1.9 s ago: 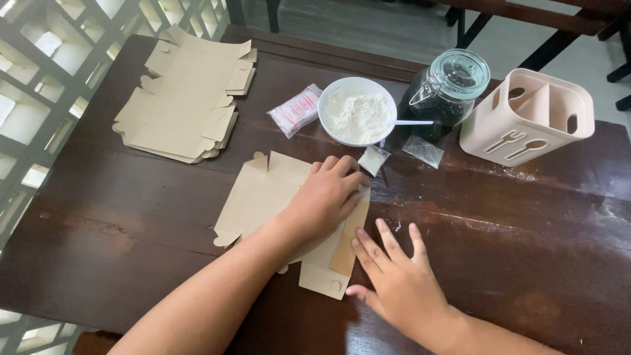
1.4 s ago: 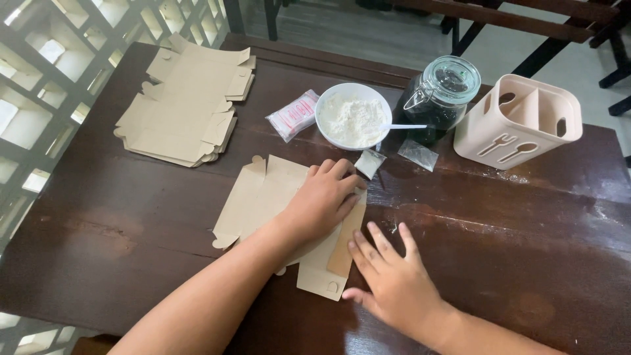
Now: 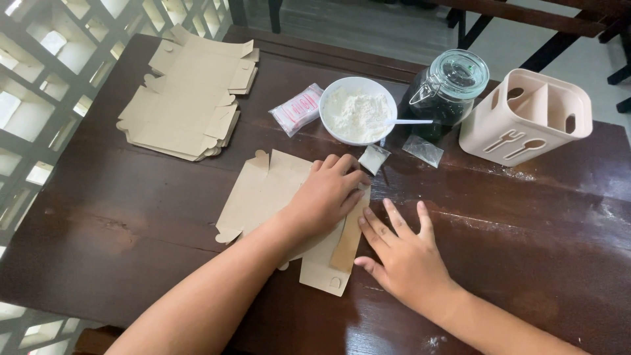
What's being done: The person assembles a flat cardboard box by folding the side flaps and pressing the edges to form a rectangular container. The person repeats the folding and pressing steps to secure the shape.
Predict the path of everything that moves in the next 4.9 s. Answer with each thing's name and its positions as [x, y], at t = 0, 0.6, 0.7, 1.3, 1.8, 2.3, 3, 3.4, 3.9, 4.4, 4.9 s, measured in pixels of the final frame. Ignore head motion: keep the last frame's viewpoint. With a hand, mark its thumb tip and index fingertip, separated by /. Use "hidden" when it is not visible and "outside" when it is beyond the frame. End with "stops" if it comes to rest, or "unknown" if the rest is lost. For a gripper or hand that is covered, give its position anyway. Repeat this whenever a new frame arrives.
right hand: [355, 260]/[361, 220] [357, 251]/[361, 218] [357, 254]/[359, 217] [344, 290]/[351, 256] [357, 258]/[360, 223] [349, 272]/[353, 243] [347, 283]/[347, 241] [355, 266]/[358, 223] [353, 268]/[357, 225] [344, 290]/[350, 257] [350, 275]/[357, 233]

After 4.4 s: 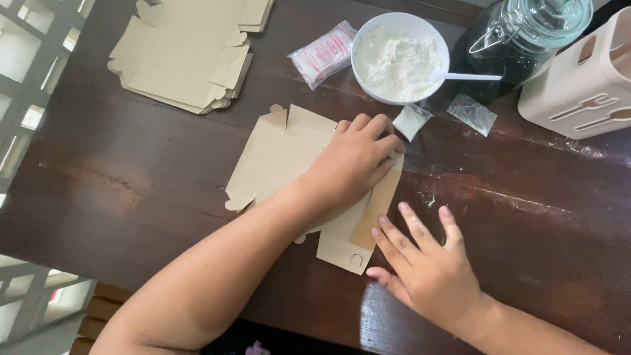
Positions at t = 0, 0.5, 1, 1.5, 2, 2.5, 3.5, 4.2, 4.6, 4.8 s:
right hand: [367, 269]/[375, 233] [374, 252]/[386, 207] [385, 232]/[390, 192] [367, 275]/[379, 228] [385, 235]/[391, 193] [381, 233]/[386, 197] [392, 224]/[399, 178] [386, 234]/[398, 182] [388, 246]/[386, 215] [396, 224]/[390, 196]

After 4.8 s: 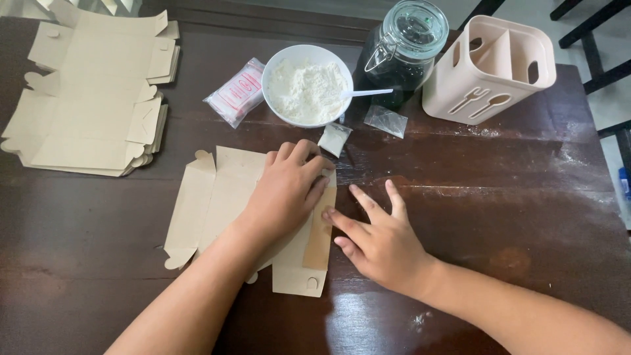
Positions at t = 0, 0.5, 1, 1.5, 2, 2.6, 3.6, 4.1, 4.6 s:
left hand: [326, 177]/[328, 170] [325, 177]/[329, 170] [327, 176]/[326, 170] [325, 176]/[327, 170] [323, 176]/[327, 169] [322, 175]/[326, 145] [324, 176]/[315, 136] [321, 172]/[330, 144] [321, 181]/[329, 155]
right hand: [338, 239]/[328, 213] [335, 258]/[322, 245] [343, 217]/[330, 203] [340, 254]/[324, 251] [338, 252]/[327, 244] [338, 249]/[324, 244] [338, 248]/[323, 240] [342, 225]/[331, 206] [343, 232]/[329, 209]

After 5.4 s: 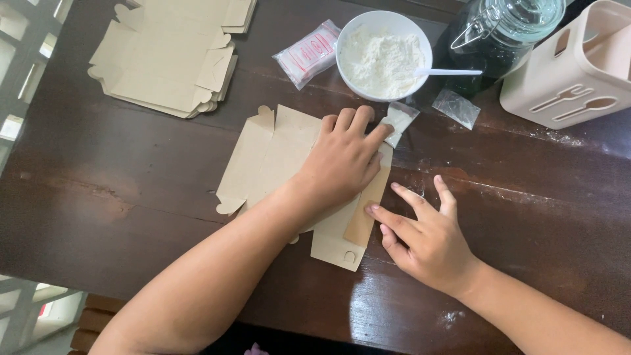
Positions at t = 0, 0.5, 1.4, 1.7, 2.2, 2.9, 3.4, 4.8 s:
small clear sachet of white powder: [398, 122] [399, 123] [395, 123] [402, 123] [399, 117] [406, 111] stops
left hand: [377, 150]/[385, 129] [392, 158]/[392, 111] [397, 166]/[406, 125] [398, 177]/[404, 124] [391, 175]/[389, 158] [395, 172]/[400, 125] [391, 163]/[394, 120] outside
right hand: [384, 223]/[370, 211] [383, 225]/[370, 213] [389, 216]/[377, 200] [388, 218]/[377, 198] [388, 217]/[379, 199] [382, 222]/[371, 206] [380, 230]/[374, 220] [380, 242]/[367, 227]

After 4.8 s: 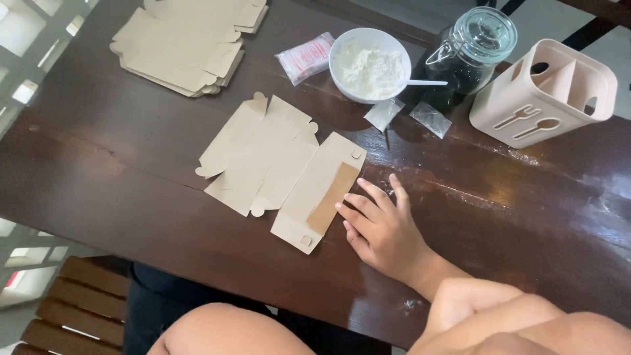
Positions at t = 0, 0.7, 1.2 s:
left hand: [517, 332]/[519, 310] [361, 155]/[340, 154] [360, 151]/[344, 147]
right hand: [345, 222]/[335, 208] [345, 218]/[336, 209] [331, 210]/[327, 202]

